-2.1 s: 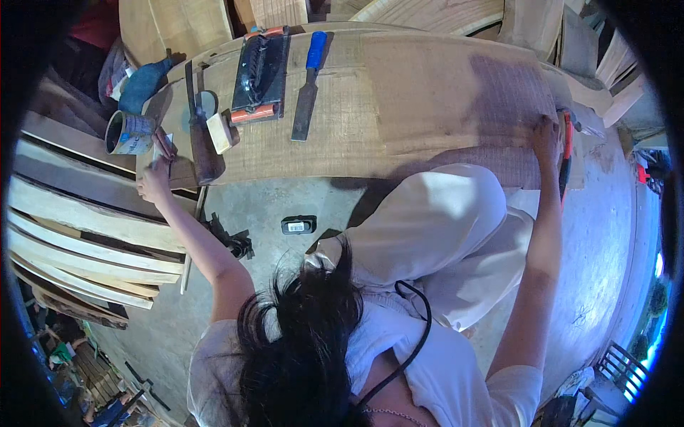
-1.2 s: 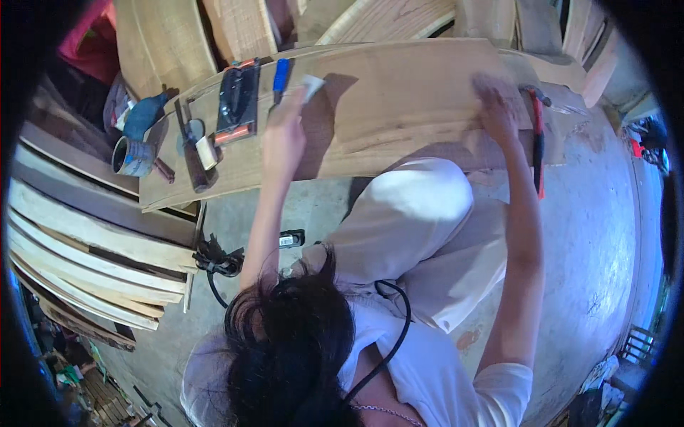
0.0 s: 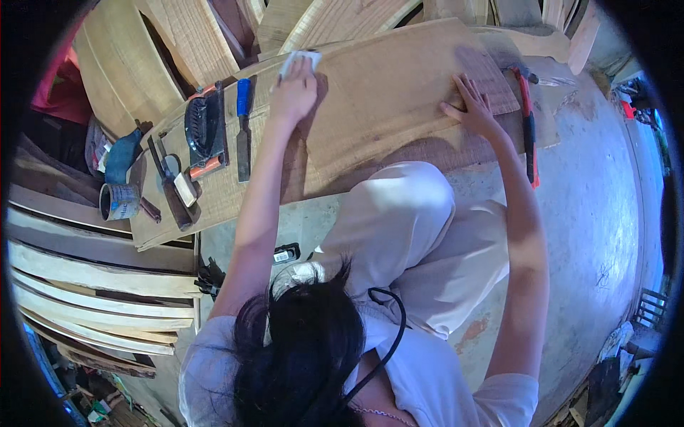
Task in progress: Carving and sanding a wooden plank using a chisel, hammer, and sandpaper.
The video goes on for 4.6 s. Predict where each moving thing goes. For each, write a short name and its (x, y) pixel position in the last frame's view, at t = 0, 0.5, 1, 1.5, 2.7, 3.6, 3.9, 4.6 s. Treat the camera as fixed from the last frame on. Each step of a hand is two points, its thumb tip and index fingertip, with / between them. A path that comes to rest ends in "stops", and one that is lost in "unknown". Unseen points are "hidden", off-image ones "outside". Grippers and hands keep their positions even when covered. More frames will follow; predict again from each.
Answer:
folded white sandpaper: (301, 64) (314, 60) (317, 57) (327, 60) (337, 91) (306, 70) (367, 138) (328, 59)
left hand: (311, 81)/(309, 62) (322, 72)/(321, 55) (328, 74)/(329, 55) (329, 79)/(337, 60) (330, 106)/(337, 91) (304, 84)/(309, 68) (355, 152)/(366, 131) (337, 70)/(333, 58)

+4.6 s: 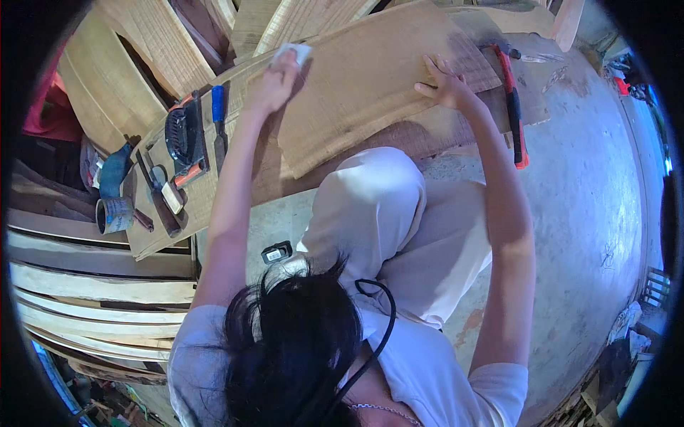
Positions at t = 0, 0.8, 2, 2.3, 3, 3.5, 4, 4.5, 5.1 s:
folded white sandpaper: (292, 58) (389, 109) (304, 81) (350, 107) (311, 121) (319, 121) (343, 106) (280, 97) (310, 108)
wide brown wooden plank: (372, 80) (372, 80) (372, 80) (372, 80) (376, 93) (371, 93) stops
left hand: (300, 67)/(298, 56) (375, 114)/(384, 95) (304, 97)/(309, 82) (334, 123)/(341, 101) (311, 137)/(315, 117) (322, 139)/(322, 114) (341, 123)/(343, 101) (294, 109)/(285, 90) (316, 131)/(318, 105)

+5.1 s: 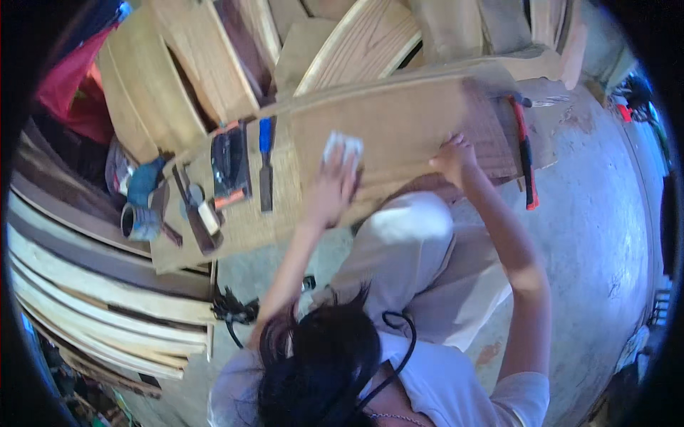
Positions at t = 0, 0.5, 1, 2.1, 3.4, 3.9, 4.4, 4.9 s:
folded white sandpaper: (343, 151) (338, 115) (344, 109) (350, 102) (427, 163) (420, 112) (435, 92) (466, 157)
left hand: (348, 173)/(350, 148) (346, 130)/(347, 115) (357, 123)/(358, 110) (371, 116)/(366, 100) (323, 146)/(308, 126) (327, 143)/(313, 124) unknown
right hand: (426, 161)/(445, 136) (422, 161)/(441, 133) (417, 155)/(437, 138) (423, 156)/(435, 139) (437, 181)/(423, 163) (428, 132)/(418, 115) (438, 113)/(426, 99) (471, 175)/(460, 157)

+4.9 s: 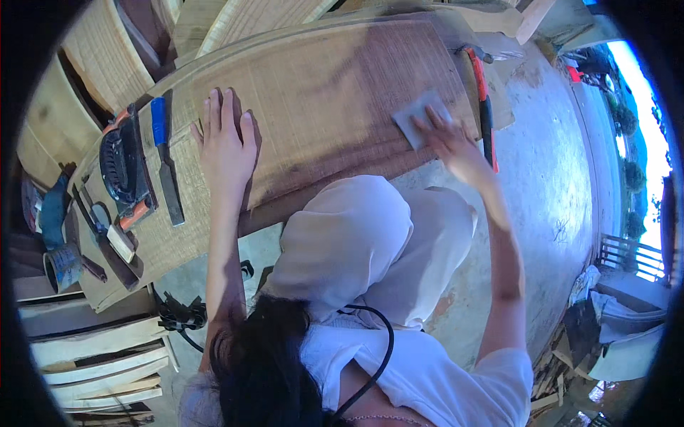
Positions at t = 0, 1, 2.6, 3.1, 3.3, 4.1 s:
folded white sandpaper: (422, 120) (386, 33) (433, 80) (418, 36) (438, 81) (441, 119)
right hand: (429, 141)/(415, 119) (389, 47)/(383, 33) (435, 104)/(427, 91) (416, 50)/(413, 33) (440, 100)/(431, 78) (444, 136)/(436, 112)

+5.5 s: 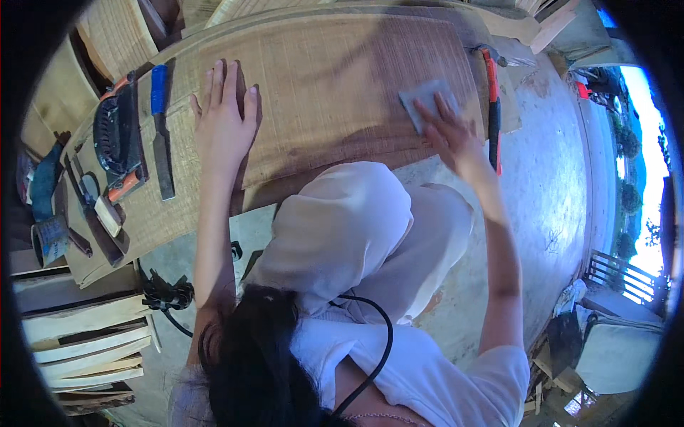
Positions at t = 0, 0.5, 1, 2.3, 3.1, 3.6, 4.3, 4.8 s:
folded white sandpaper: (429, 106) (389, 29) (387, 53) (421, 103) (317, 99) (307, 106) (223, 59) (224, 72)
left hand: (253, 88)/(235, 62) (264, 85)/(246, 58) (259, 87)/(241, 60) (259, 85)/(243, 58) (248, 83)/(245, 61) (291, 141)/(311, 110) (241, 97)/(246, 68) (244, 106)/(243, 75)
right hand: (429, 123)/(421, 98) (390, 50)/(382, 30) (387, 75)/(375, 54) (422, 131)/(406, 107) (336, 126)/(316, 105) (397, 78)/(392, 55) (391, 71)/(393, 48) (391, 70)/(393, 49)

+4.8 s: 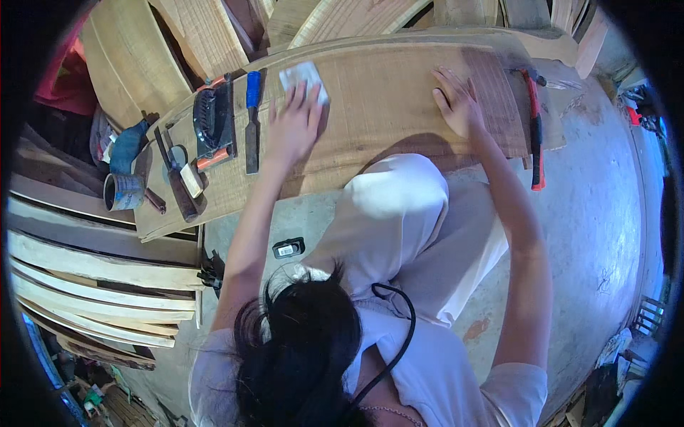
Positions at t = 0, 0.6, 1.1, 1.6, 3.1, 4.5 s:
folded white sandpaper: (303, 85) (311, 64) (336, 74) (361, 78) (489, 120) (431, 80)
left hand: (319, 114)/(318, 90) (327, 86)/(327, 66) (342, 101)/(353, 83) (352, 102)/(365, 93) (321, 107)/(317, 88) (331, 115)/(324, 89)
right hand: (438, 91)/(438, 72) (438, 90)/(437, 72) (441, 88)/(440, 72) (440, 86)/(438, 72) (473, 132)/(470, 110) (420, 102)/(414, 81)

